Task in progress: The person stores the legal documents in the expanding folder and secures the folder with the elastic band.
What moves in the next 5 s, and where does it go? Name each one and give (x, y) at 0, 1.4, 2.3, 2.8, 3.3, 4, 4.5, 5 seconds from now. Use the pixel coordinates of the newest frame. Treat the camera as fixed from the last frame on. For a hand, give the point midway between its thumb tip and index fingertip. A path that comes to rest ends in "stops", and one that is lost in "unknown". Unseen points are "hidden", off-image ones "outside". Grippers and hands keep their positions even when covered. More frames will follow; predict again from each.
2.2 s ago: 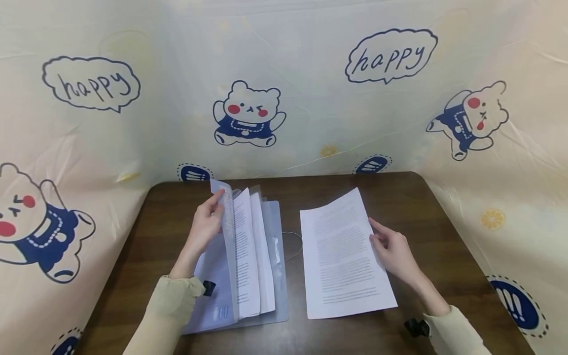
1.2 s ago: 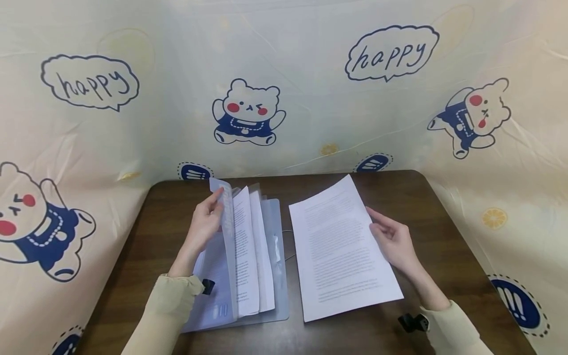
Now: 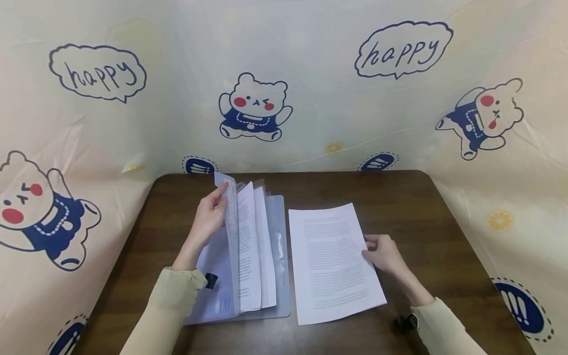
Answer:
white printed documents: (333, 262) (321, 246) (311, 236) (310, 224) (314, 229) (303, 233) (298, 242) (293, 245)
right hand: (356, 244) (344, 221) (332, 208) (333, 202) (333, 205) (317, 214) (307, 222) (299, 224)

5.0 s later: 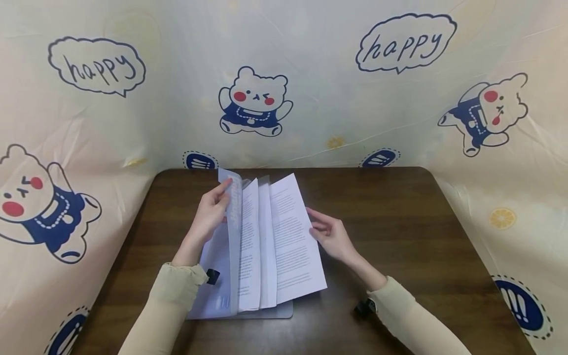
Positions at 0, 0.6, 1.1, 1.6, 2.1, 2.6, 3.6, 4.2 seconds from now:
white printed documents: (292, 241) (285, 244) (281, 247) (277, 250) (277, 250) hidden hidden hidden
left hand: (220, 185) (223, 186) (227, 186) (227, 186) (227, 187) (230, 188) (241, 190) (242, 191)
right hand: (298, 221) (283, 230) (273, 237) (269, 239) (272, 242) (273, 246) (275, 252) (271, 264)

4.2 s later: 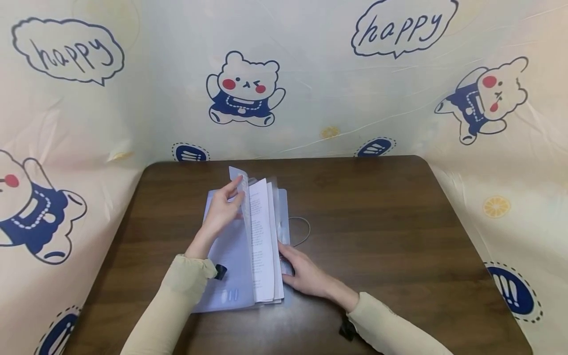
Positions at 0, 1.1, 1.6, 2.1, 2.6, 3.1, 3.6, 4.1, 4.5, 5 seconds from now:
left hand: (234, 184) (252, 185) (267, 189) (273, 192) (272, 206) (272, 215) (269, 220) unknown
right hand: (266, 259) (274, 293) (274, 293) (274, 293) (276, 285) (272, 286) (272, 291) unknown

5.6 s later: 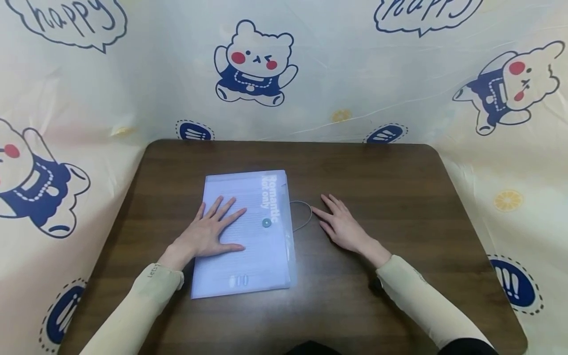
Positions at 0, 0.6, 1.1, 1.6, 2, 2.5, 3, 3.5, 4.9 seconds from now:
gray elastic cord loop: (303, 215) (290, 213) (278, 218) (267, 217) (271, 218) (272, 219) hidden hidden (268, 220)
right hand: (308, 216) (279, 217) (264, 224) (262, 221) (262, 222) (263, 222) (254, 220) stops

